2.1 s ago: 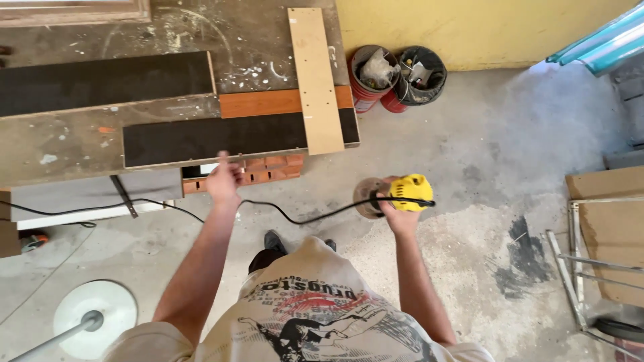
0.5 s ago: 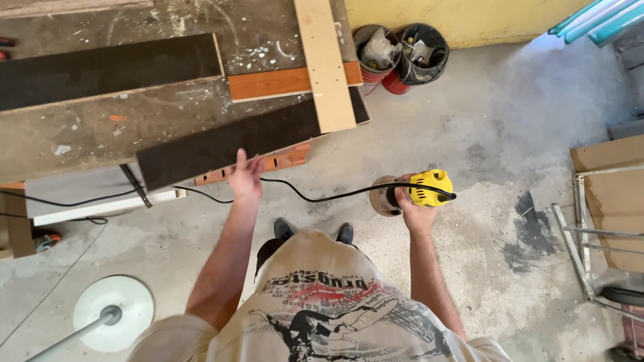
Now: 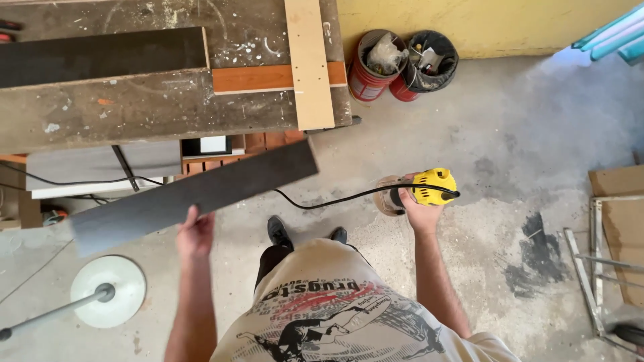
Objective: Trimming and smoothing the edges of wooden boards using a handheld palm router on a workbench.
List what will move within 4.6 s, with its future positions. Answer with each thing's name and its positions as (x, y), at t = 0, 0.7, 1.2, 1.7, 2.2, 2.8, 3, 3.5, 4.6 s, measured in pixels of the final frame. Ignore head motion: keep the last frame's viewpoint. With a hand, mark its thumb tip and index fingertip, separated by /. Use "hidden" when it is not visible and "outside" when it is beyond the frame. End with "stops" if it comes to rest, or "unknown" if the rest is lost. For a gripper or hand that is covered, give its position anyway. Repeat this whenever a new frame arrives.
yellow palm router: (420, 191) (418, 202) (414, 221) (406, 211) (407, 204) (409, 193) (411, 190) stops
wide dark board: (196, 196) (190, 140) (197, 127) (203, 127) (214, 123) (229, 114) stops
left hand: (194, 206)/(191, 211) (215, 116)/(199, 121) (246, 127)/(226, 128) (248, 124)/(233, 113) (246, 151)/(244, 109) (269, 135)/(256, 96) (272, 130)/(257, 93) (245, 129)/(218, 84) (238, 131)/(218, 88)
right hand: (398, 188)/(409, 180) (394, 198)/(410, 192) (391, 215)/(404, 208) (384, 206)/(398, 198) (384, 200)/(396, 193) (387, 192)/(399, 182) (388, 190)/(399, 180) stops

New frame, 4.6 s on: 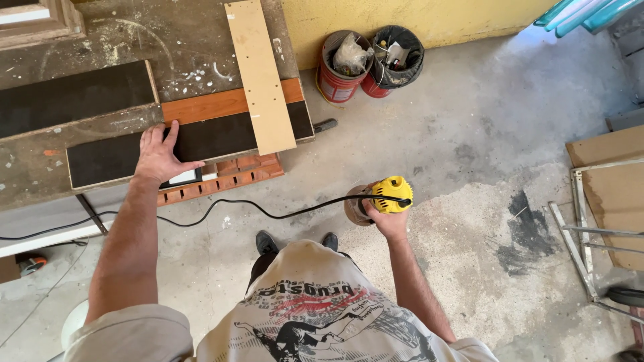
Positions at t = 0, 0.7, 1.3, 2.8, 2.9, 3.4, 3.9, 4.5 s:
yellow palm router: (382, 199) (381, 199) (375, 196) (329, 130) (328, 128) (334, 130) (348, 150) (342, 151)
left hand: (203, 163)/(176, 122) (204, 163)/(177, 122) (205, 163)/(177, 122) (253, 157)/(237, 110) (253, 157)/(237, 111) (224, 160)/(199, 120) (208, 166)/(179, 124) (208, 166)/(181, 126)
right hand: (362, 203)/(371, 190) (360, 204)/(370, 192) (355, 202)/(366, 190) (307, 139)/(319, 123) (305, 139)/(317, 122) (314, 138)/(324, 121) (327, 157)/(337, 141) (324, 159)/(333, 142)

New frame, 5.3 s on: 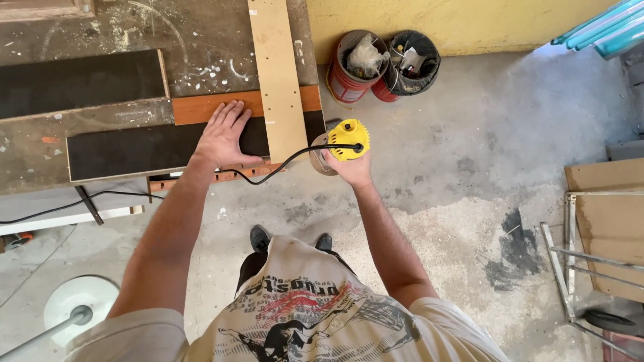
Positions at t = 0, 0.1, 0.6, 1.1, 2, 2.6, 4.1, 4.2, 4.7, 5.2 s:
yellow palm router: (343, 144) (343, 141) (343, 133) (340, 107) (344, 113) (364, 215) (334, 236) (324, 240) (301, 246) (322, 248)
wide dark board: (196, 146) (197, 147) (197, 151) (199, 153) (198, 150) (212, 138) (71, 96) (69, 96) (76, 92) (76, 92)
left hand: (261, 164)/(249, 111) (261, 164)/(250, 112) (260, 164)/(250, 112) (259, 164)/(251, 113) (260, 164)/(252, 113) (247, 167)/(246, 125) (75, 125)/(83, 79) (69, 123)/(76, 78) outside outside/(4, 9)
right hand: (321, 152)/(334, 137) (319, 150)/(333, 135) (323, 144)/(336, 127) (317, 118)/(333, 101) (318, 122)/(333, 106) (341, 213)/(353, 203) (316, 224)/(334, 223) (306, 227)/(323, 228) (283, 236)/(302, 231) (305, 238)/(320, 233)

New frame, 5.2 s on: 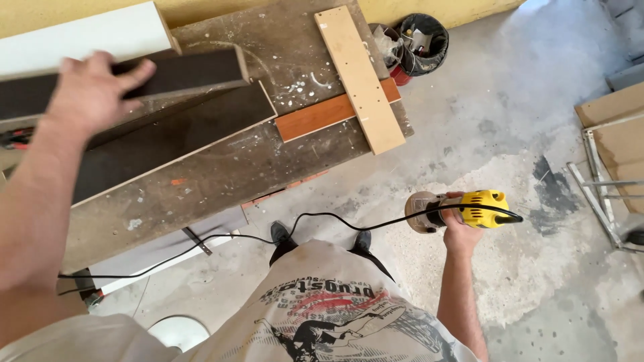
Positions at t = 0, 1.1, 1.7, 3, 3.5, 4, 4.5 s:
yellow palm router: (466, 210) (504, 188) (497, 160) (499, 148) stops
narrow dark board: (106, 84) (288, 161) (299, 152) (308, 150) stops
left hand: (141, 105)/(150, 69) (332, 154)/(338, 140) (315, 160)/(286, 133) (325, 158)/(300, 133) stops
right hand: (444, 207)/(458, 198) (478, 191)/(489, 179) (478, 168)/(482, 152) (480, 157)/(485, 141) stops

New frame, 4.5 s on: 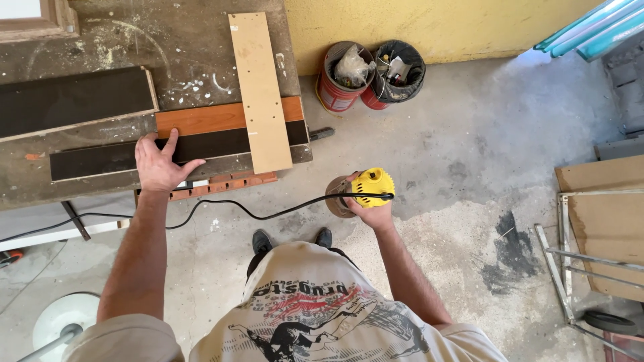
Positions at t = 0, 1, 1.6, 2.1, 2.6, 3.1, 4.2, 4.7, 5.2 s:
yellow palm router: (363, 191) (321, 137) (319, 127) (318, 114) (314, 84) (370, 172) (367, 209) (377, 211) (376, 210)
narrow dark board: (180, 151) (180, 150) (180, 150) (180, 151) (182, 151) (179, 150) outside (62, 180) (86, 174)
left hand: (203, 161)/(174, 131) (249, 159)/(242, 112) (249, 159)/(243, 112) (249, 160)/(244, 112) (249, 159)/(244, 112) (228, 157)/(193, 112) outside (88, 219)/(85, 188) (83, 169)/(56, 190)
right hand: (343, 197)/(349, 179) (301, 147)/(313, 131) (301, 136)/(311, 123) (297, 124)/(310, 107) (290, 95)/(311, 76) (348, 174)/(361, 161) (348, 205)/(364, 195) (360, 208)/(377, 197) (360, 209)/(380, 197)

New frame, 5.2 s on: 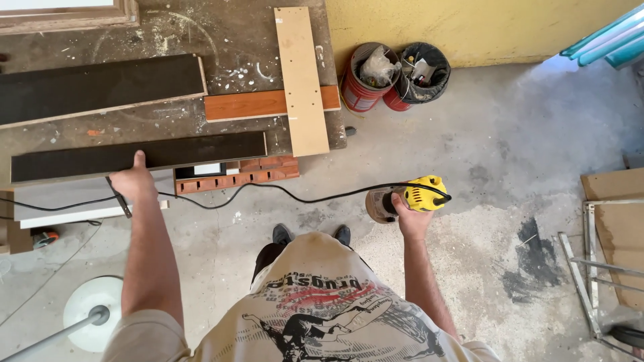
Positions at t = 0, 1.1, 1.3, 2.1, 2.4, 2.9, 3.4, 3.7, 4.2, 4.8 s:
yellow palm router: (412, 197) (405, 195) (402, 191) (405, 183) (402, 182) (405, 182) (403, 180) (400, 180) (401, 181) (388, 164)
narrow dark board: (141, 156) (224, 135) stops
left hand: (139, 150)/(114, 169) (283, 142)/(278, 123) (280, 143)/(273, 121) (234, 149)/(212, 118) (236, 148)/(212, 118) (235, 149)/(212, 118) (234, 149)/(212, 118) (233, 149)/(212, 118) (233, 149)/(212, 118) (289, 148)/(282, 101)
right hand: (396, 195)/(415, 185) (384, 197)/(397, 192) (381, 193)/(394, 186) (383, 184)/(394, 172) (380, 184)/(391, 172) (384, 184)/(394, 174) (382, 184)/(392, 174) (381, 184)/(391, 173) (380, 183)/(390, 173) (369, 167)/(380, 152)

